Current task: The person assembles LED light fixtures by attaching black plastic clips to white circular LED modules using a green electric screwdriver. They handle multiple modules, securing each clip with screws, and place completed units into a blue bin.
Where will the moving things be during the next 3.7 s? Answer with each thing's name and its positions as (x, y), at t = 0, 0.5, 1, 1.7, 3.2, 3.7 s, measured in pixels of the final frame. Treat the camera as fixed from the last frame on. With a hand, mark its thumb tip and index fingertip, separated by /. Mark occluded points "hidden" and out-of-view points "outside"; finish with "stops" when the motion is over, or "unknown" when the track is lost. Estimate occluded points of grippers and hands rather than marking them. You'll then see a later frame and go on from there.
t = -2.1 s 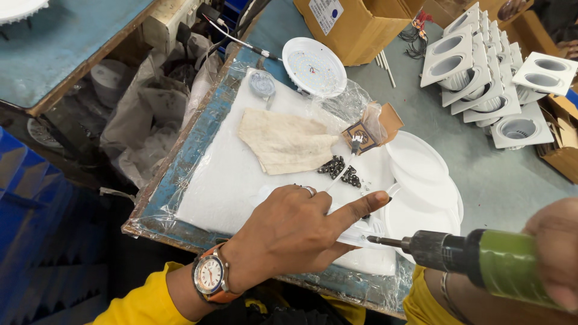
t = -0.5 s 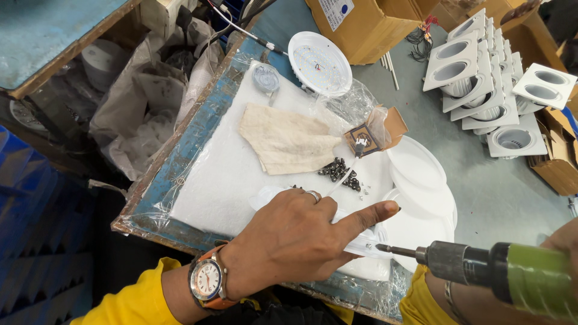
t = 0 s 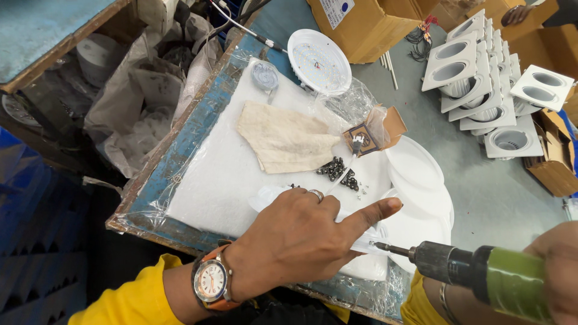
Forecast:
green electric screwdriver: (515, 281) (498, 280) (527, 151) outside outside hidden
white round LED module: (321, 227) (322, 228) (317, 228) (321, 236) (290, 247) (302, 246)
left hand: (360, 259)/(393, 198) (360, 260)/(393, 201) (318, 244)/(328, 182) (324, 261)/(319, 223) (301, 268)/(320, 241) (325, 290)/(342, 232)
right hand: outside outside (510, 180)/(537, 137) (326, 258)/(350, 241) (372, 195)/(368, 194) (373, 190)/(370, 190)

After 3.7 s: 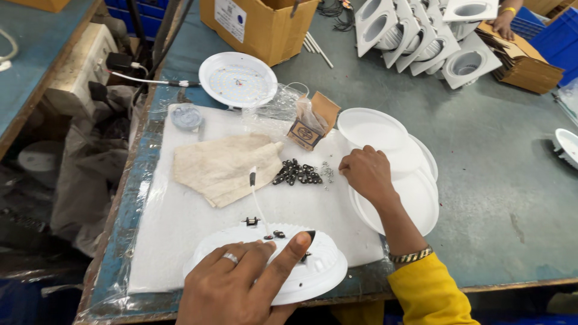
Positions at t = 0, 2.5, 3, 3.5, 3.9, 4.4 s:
green electric screwdriver: hidden (454, 82) (423, 247) (414, 246) (414, 244) (431, 142)
white round LED module: (266, 264) (279, 246) (278, 247) (278, 248) (277, 241) (250, 296)
left hand: (306, 296)/(299, 233) (318, 264)/(315, 201) (324, 264)/(322, 198) (327, 261)/(325, 196) (327, 253)/(319, 187) (258, 319)/(265, 281)
right hand: (345, 171)/(344, 172) outside/(480, 0) (562, 235)/(536, 223) (524, 253)/(548, 244) (540, 238)/(542, 234) (477, 97)/(455, 102)

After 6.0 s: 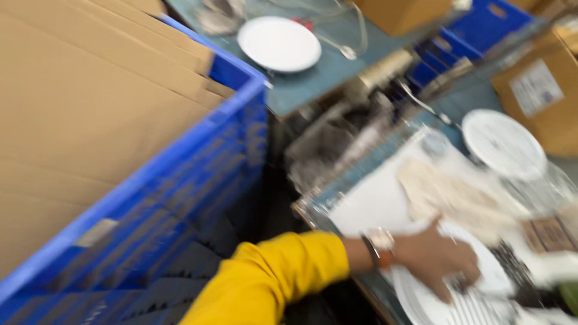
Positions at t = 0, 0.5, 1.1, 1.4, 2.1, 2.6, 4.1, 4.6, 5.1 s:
white round LED module: (454, 282) (453, 287) (439, 291) (440, 291) (439, 292) (439, 291) (438, 291) (438, 291) (442, 292)
small black plastic clip: hidden hidden (471, 292) (472, 292) (469, 292) (467, 291) hidden (468, 285) (463, 282)
left hand: (445, 304)/(457, 289) (448, 309)/(455, 283) (440, 321)/(446, 296) (441, 323)/(446, 298) (440, 323)/(450, 303) (440, 324)/(452, 300) (449, 306)/(454, 303) (440, 297)/(443, 289) (439, 293)/(441, 288)

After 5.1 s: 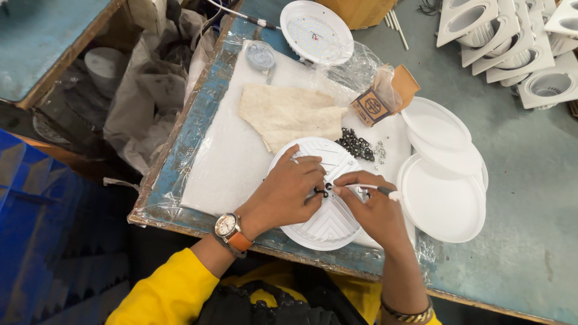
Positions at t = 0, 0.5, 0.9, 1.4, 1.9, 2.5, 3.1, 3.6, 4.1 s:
left hand: (317, 196)/(316, 191) (321, 199)/(324, 190) (323, 200)/(323, 191) (325, 203)/(322, 190) (314, 200)/(314, 194) (319, 199)/(320, 193) (326, 204)/(318, 191) (311, 203)/(317, 189) (304, 202)/(317, 190)
right hand: (335, 191)/(336, 183) (343, 189)/(340, 181) (346, 208)/(335, 185) (343, 200)/(341, 193) (335, 204)/(335, 195) (340, 196)/(333, 184) (352, 207)/(332, 187) (339, 209)/(327, 193) (317, 208)/(326, 190)

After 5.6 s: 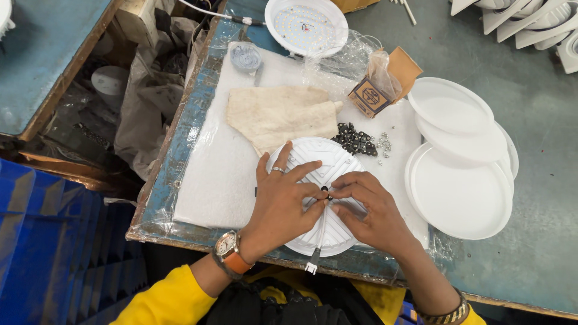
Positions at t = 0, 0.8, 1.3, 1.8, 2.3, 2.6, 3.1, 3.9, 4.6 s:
green electric screwdriver: outside outside outside (424, 35) (438, 83) (448, 117) (401, 176) (377, 185) (382, 176)
left hand: (320, 202)/(321, 201) (323, 203)/(324, 192) (327, 213)/(322, 184) (322, 206)/(324, 186) (327, 199)/(323, 187) (324, 202)/(325, 189) (324, 200)/(324, 192) (323, 201)/(322, 194) (340, 234)/(325, 188)
right hand: (333, 210)/(335, 196) (338, 203)/(335, 196) (346, 194)/(344, 183) unknown

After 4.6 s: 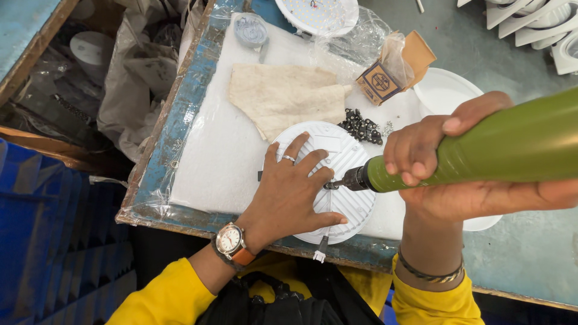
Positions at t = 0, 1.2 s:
right hand: outside/(453, 148) (556, 163)/(430, 140)

